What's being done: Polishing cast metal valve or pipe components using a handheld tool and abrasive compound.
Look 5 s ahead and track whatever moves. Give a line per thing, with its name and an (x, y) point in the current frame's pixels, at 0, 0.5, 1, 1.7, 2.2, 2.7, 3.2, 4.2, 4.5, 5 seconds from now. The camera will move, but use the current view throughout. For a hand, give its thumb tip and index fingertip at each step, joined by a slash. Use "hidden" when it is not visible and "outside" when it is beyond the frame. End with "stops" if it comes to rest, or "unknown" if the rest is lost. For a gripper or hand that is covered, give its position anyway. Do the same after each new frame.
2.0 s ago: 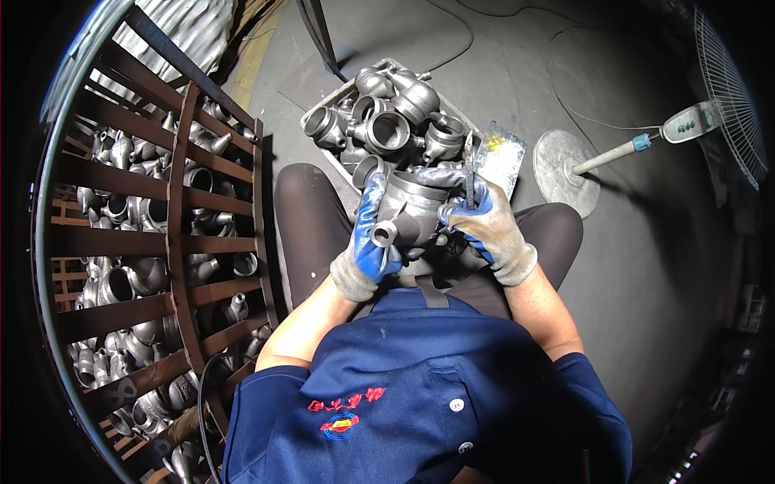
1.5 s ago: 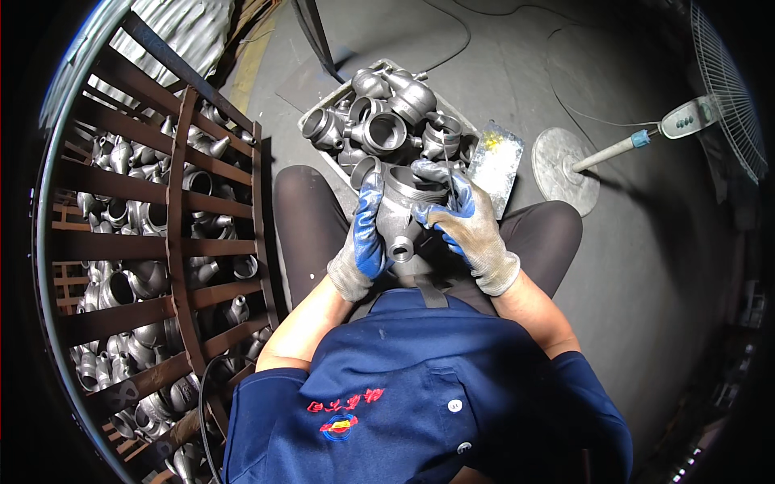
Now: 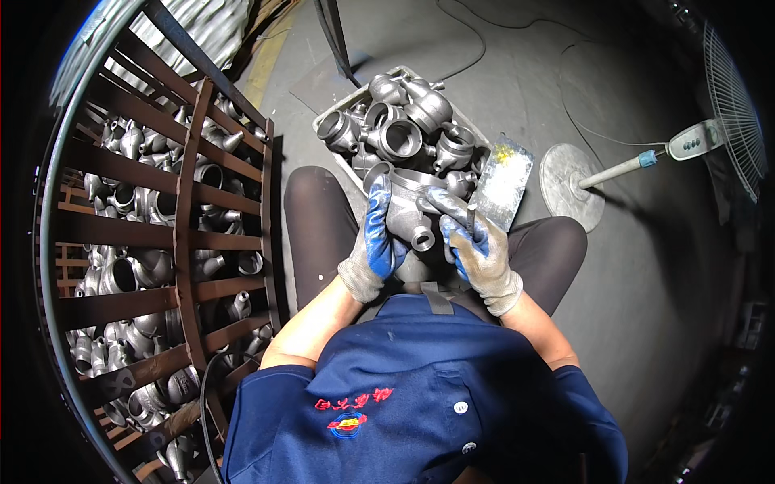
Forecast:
silver cast metal valve body: (409, 208) (416, 188) (426, 189) (430, 200) hidden hidden hidden hidden hidden hidden
silver cast metal valve body: (398, 140) (398, 140) (398, 140) (398, 140) (398, 140) (398, 140) (403, 141) (423, 176) (425, 197) (434, 203)
thin flat metal hand tool: (471, 218) (497, 204) (499, 197) hidden hidden (473, 192) (473, 181) (474, 157) (478, 174) (488, 182)
left hand: (381, 181)/(416, 172) (372, 170)/(379, 152) (382, 176)/(390, 171) (390, 180)/(392, 180) unknown
right hand: (450, 230)/(443, 202) (458, 220)/(459, 200) (482, 202)/(466, 196) (486, 209)/(472, 201) (462, 221)/(448, 211) (461, 213)/(448, 205) (405, 170)/(404, 148) (446, 188)/(447, 174) (453, 204)/(454, 193) (468, 203)/(473, 213)

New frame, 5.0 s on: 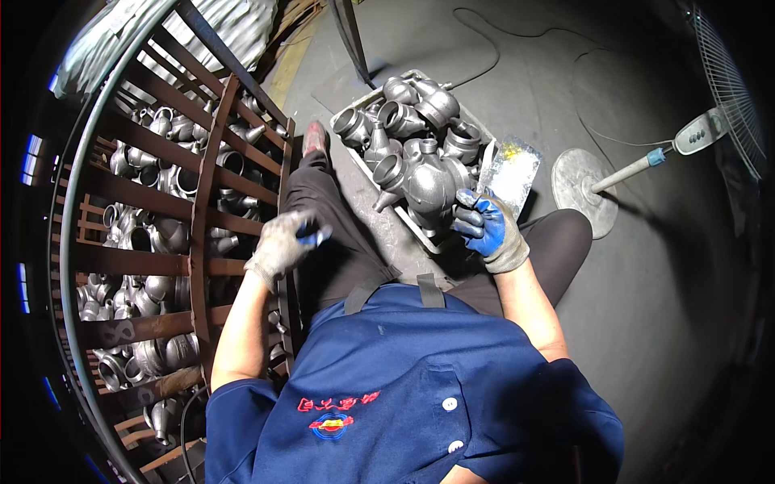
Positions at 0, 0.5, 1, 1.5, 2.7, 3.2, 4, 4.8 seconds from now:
silver cast metal valve body: (430, 185) (421, 183) (405, 161) (420, 171) (401, 182) (400, 192) (415, 181) (420, 177)
thin flat metal hand tool: (486, 169) (477, 150) (464, 179) (480, 182) (450, 209) (452, 208) (476, 205) (480, 204)
left hand: (325, 233)/(315, 221) (415, 148)/(435, 148) (378, 137)/(404, 133) (395, 151)/(407, 146) (380, 149)/(395, 145) (379, 156)/(394, 155) (391, 166)/(408, 147) (395, 160)/(417, 142)
right hand: (467, 191)/(471, 200) (463, 178)/(455, 173) (446, 205)/(440, 192) (467, 199)/(461, 191) (443, 223)/(440, 199) (458, 221)/(454, 197) (447, 225)/(454, 203) (452, 224)/(459, 202)

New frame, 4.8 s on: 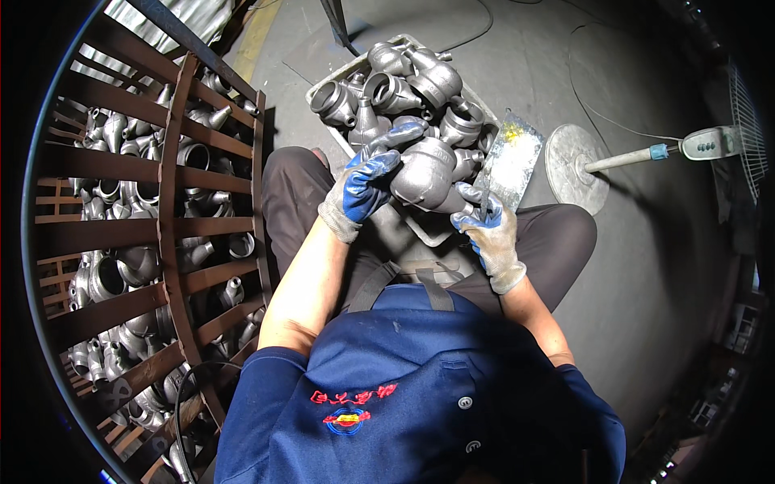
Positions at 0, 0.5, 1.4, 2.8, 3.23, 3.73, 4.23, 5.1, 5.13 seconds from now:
silver cast metal valve body: (424, 175) (420, 178) (451, 196) (410, 184) (408, 183) (427, 192) (426, 194) (447, 202) (448, 202)
thin flat metal hand tool: (484, 198) (478, 207) (504, 108) (448, 205) (448, 203) (468, 170) (467, 169) (506, 148) (507, 148)
left hand: (394, 155)/(418, 129) (395, 144)/(416, 125) (416, 187)/(429, 189) (370, 171)/(390, 162) (376, 190)/(380, 167) (395, 188)/(409, 176) (403, 205)/(411, 179) (442, 195)/(439, 174) (442, 198)/(437, 173)
right hand: (453, 219)/(461, 195) (451, 225)/(461, 201) (478, 145)/(464, 128) (479, 239)/(468, 210) (479, 238)/(469, 208) (433, 207)/(461, 153) (441, 202)/(452, 162) (486, 157)/(476, 158) (488, 157)/(477, 158)

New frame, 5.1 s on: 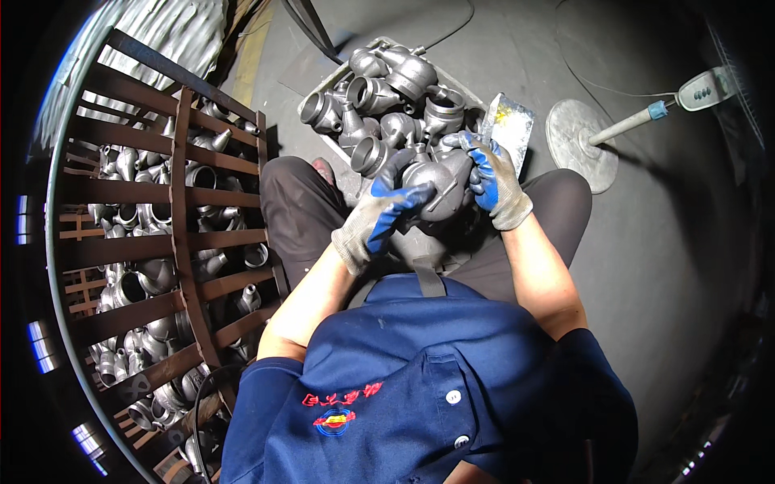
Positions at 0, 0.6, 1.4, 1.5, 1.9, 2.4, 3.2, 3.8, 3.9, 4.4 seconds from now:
silver cast metal valve body: (434, 189) (416, 170) (399, 165) (383, 171) (369, 188) (367, 198) (381, 203) (390, 202) (390, 202) (390, 179)
thin flat metal hand tool: (487, 127) (490, 124) (483, 148) (467, 159) (434, 165) (412, 204) (433, 180) (428, 176) (424, 177) (479, 164)
left hand: (421, 184)/(420, 162) (365, 178)/(376, 164) (353, 156)/(345, 134) (343, 142)/(357, 127) (335, 149)/(350, 131) (351, 163)/(358, 140) (369, 172)/(373, 145) (366, 161)/(378, 145) (365, 159)/(377, 146) (338, 145)/(363, 132)
right hand: (468, 139)/(460, 142) (462, 146)/(453, 141) (460, 157)/(445, 144) (443, 171)/(431, 163) (448, 192)/(435, 161) (455, 230)/(435, 198) (410, 217)/(420, 160) (415, 211)/(413, 169) (414, 215)/(411, 171) (453, 184)/(447, 174)

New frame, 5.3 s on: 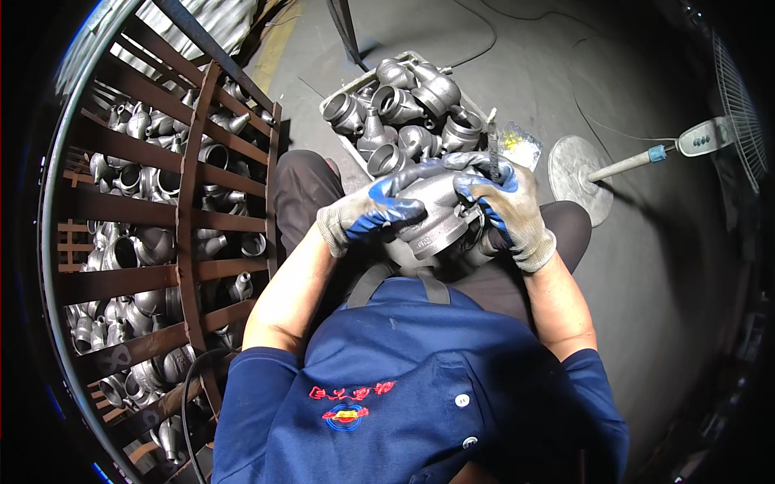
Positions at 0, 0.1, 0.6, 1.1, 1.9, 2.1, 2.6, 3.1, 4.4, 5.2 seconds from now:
silver cast metal valve body: (434, 215) (435, 213) (428, 186) (417, 184) (414, 186) (414, 185) (414, 188) (434, 197) (431, 196) (427, 196)
thin flat metal hand tool: (493, 148) (491, 144) (480, 165) (460, 186) (452, 195) (455, 185) (459, 189) (483, 177) (490, 170) (519, 140)
left hand: (426, 205)/(440, 167) (429, 214)/(443, 172) (413, 205)/(399, 156) (414, 205)/(391, 155) (419, 206)/(385, 148) (422, 205)/(387, 143) (419, 209)/(385, 149) (429, 223)/(412, 167) (433, 220)/(412, 165) (397, 167)/(416, 152)
right hand: (463, 182)/(457, 161) (463, 179)/(459, 156) (461, 199)/(461, 178) (477, 219)/(474, 183) (479, 226)/(470, 201) (480, 222)/(472, 195) (484, 224)/(473, 195) (457, 205)/(460, 176) (463, 191)/(459, 170) (501, 158)/(467, 156)

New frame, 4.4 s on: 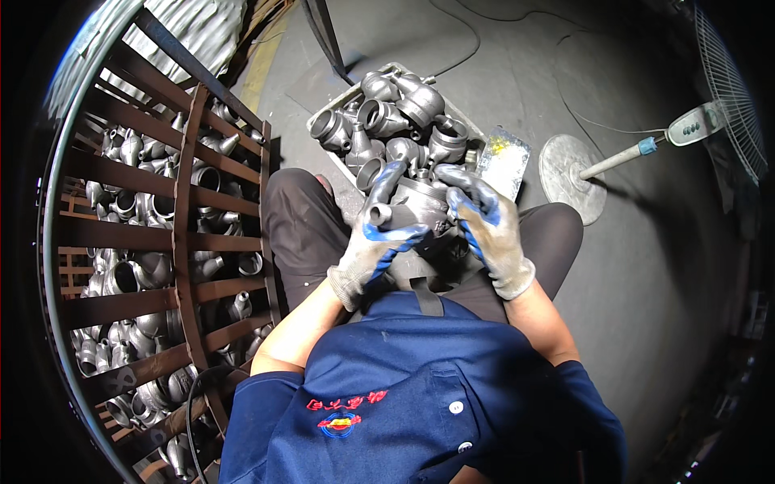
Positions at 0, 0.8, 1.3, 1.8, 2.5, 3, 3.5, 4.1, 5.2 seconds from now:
silver cast metal valve body: (419, 208) (415, 208) (417, 188) (428, 191) (429, 188) (362, 182) hidden hidden hidden
silver cast metal valve body: (420, 104) (420, 104) (420, 104) (420, 104) (420, 104) (420, 104) (420, 104) (420, 104) (414, 125)
thin flat metal hand tool: (476, 179) (503, 147) (501, 190) (510, 178) (508, 174) (460, 156) (482, 175) (474, 174) (475, 151)
left hand: (423, 232)/(400, 179) (384, 182)/(402, 165) (372, 177)/(381, 166) (382, 184)/(384, 168) (385, 188)/(382, 165) (302, 180)/(289, 140) unknown
right hand: (450, 202)/(445, 181) (485, 166)/(453, 167) (479, 198)/(463, 196) (483, 190)/(475, 181) (484, 190)/(467, 178) (438, 194)/(424, 169) (464, 196)/(449, 188) (457, 194)/(445, 191) (489, 188)/(487, 158)

